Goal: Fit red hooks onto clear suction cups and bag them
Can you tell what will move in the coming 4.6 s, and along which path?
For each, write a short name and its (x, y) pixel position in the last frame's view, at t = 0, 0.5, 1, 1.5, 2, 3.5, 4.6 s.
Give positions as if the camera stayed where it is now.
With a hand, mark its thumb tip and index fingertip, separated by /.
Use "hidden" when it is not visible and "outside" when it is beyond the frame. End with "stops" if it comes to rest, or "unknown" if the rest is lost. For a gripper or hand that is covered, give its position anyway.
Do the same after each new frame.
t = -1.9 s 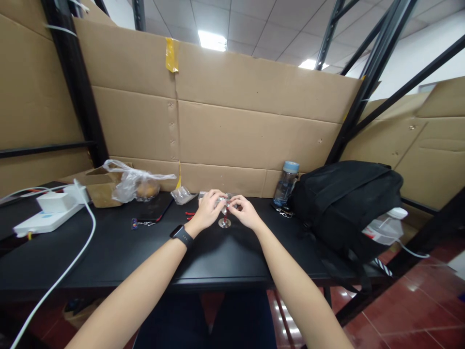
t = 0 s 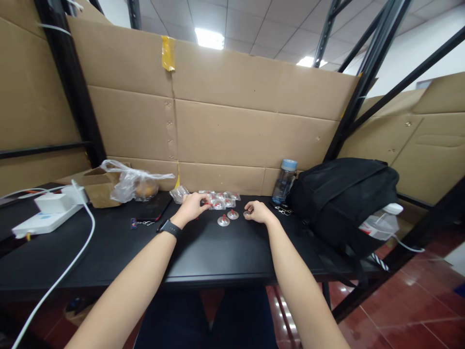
clear suction cup with red hook: (224, 221) (224, 221) (224, 221) (224, 221) (224, 221) (223, 220) (230, 210)
clear suction cup: (248, 209) (231, 200) (225, 199) (225, 199) (226, 200) hidden hidden
small red hook: (208, 205) (217, 203) (220, 202) (222, 203) (224, 202) hidden hidden
left hand: (209, 205)/(209, 205) (220, 203)/(221, 204) (221, 201)/(223, 201) (222, 201)/(224, 202) (223, 204)/(225, 204) (215, 209)/(214, 212) (220, 207)/(220, 207)
right hand: (247, 218)/(245, 211) (233, 205)/(235, 197) (225, 208)/(227, 197) (225, 207)/(228, 201) (227, 206)/(228, 207) (225, 222)/(222, 220) (224, 209)/(224, 210)

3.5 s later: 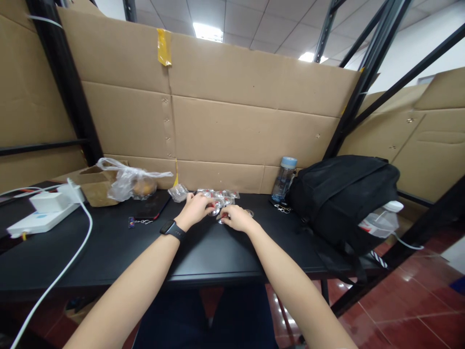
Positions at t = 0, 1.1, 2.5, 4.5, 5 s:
clear suction cup with red hook: (222, 218) (229, 208) (220, 209) (222, 215) (221, 215)
left hand: (214, 207)/(213, 210) (219, 206)/(219, 205) (215, 200)/(215, 205) (219, 224)/(226, 224) (217, 227)/(226, 224)
right hand: (224, 221)/(221, 218) (223, 207)/(223, 208) (216, 218)/(216, 205) (230, 223)/(230, 214) (228, 221)/(229, 215)

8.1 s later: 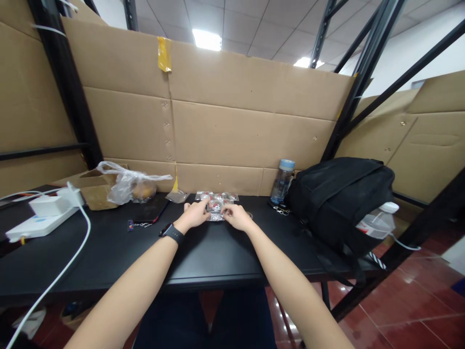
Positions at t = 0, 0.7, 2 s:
left hand: (209, 215)/(211, 209) (209, 213)/(211, 213) (193, 201)/(193, 195)
right hand: (226, 217)/(221, 214) (223, 212)/(222, 215) (237, 203)/(234, 199)

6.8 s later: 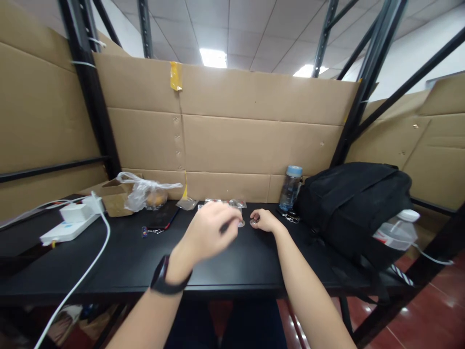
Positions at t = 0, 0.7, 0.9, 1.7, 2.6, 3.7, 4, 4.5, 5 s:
clear suction cup: (254, 219) (254, 216) (253, 214) (228, 201) (225, 206) (225, 208) (227, 214) (223, 233) (223, 233)
small red hook: hidden (204, 226) (206, 221) (217, 204) (222, 207) (224, 209) (226, 216) (223, 230) (223, 230)
left hand: (232, 219)/(236, 214) (204, 224)/(203, 226) (205, 222)/(205, 224) (223, 205)/(222, 204) (224, 207)/(225, 208) (223, 207)/(226, 207) (227, 219)/(228, 217) (204, 228)/(207, 223) (212, 229)/(217, 224)
right hand: (254, 226)/(251, 220) (253, 220)/(251, 214) (251, 218)/(250, 213) (226, 206)/(228, 200) (225, 210)/(229, 205) (226, 211)/(226, 214) (228, 211)/(228, 213) (231, 218)/(229, 218) (241, 222)/(238, 222)

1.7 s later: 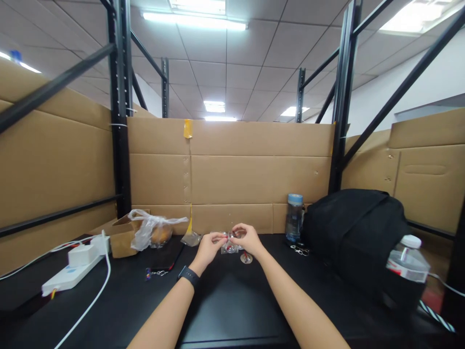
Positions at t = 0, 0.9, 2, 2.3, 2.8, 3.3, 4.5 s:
clear suction cup: (232, 235) (229, 240) (230, 242) (232, 250) (228, 272) stops
small red hook: (222, 238) (226, 242) (229, 244) (231, 252) (229, 269) stops
left hand: (228, 240)/(226, 239) (229, 241)/(230, 243) (228, 242)/(230, 242) (232, 255)/(233, 253) (208, 268)/(211, 262) (216, 268)/(221, 262) (198, 240)/(199, 228)
right hand: (231, 240)/(232, 233) (230, 246)/(233, 239) (231, 246)/(231, 250) (233, 245)/(233, 248) (236, 253)/(234, 254) (246, 258)/(244, 258) (246, 260)/(243, 261)

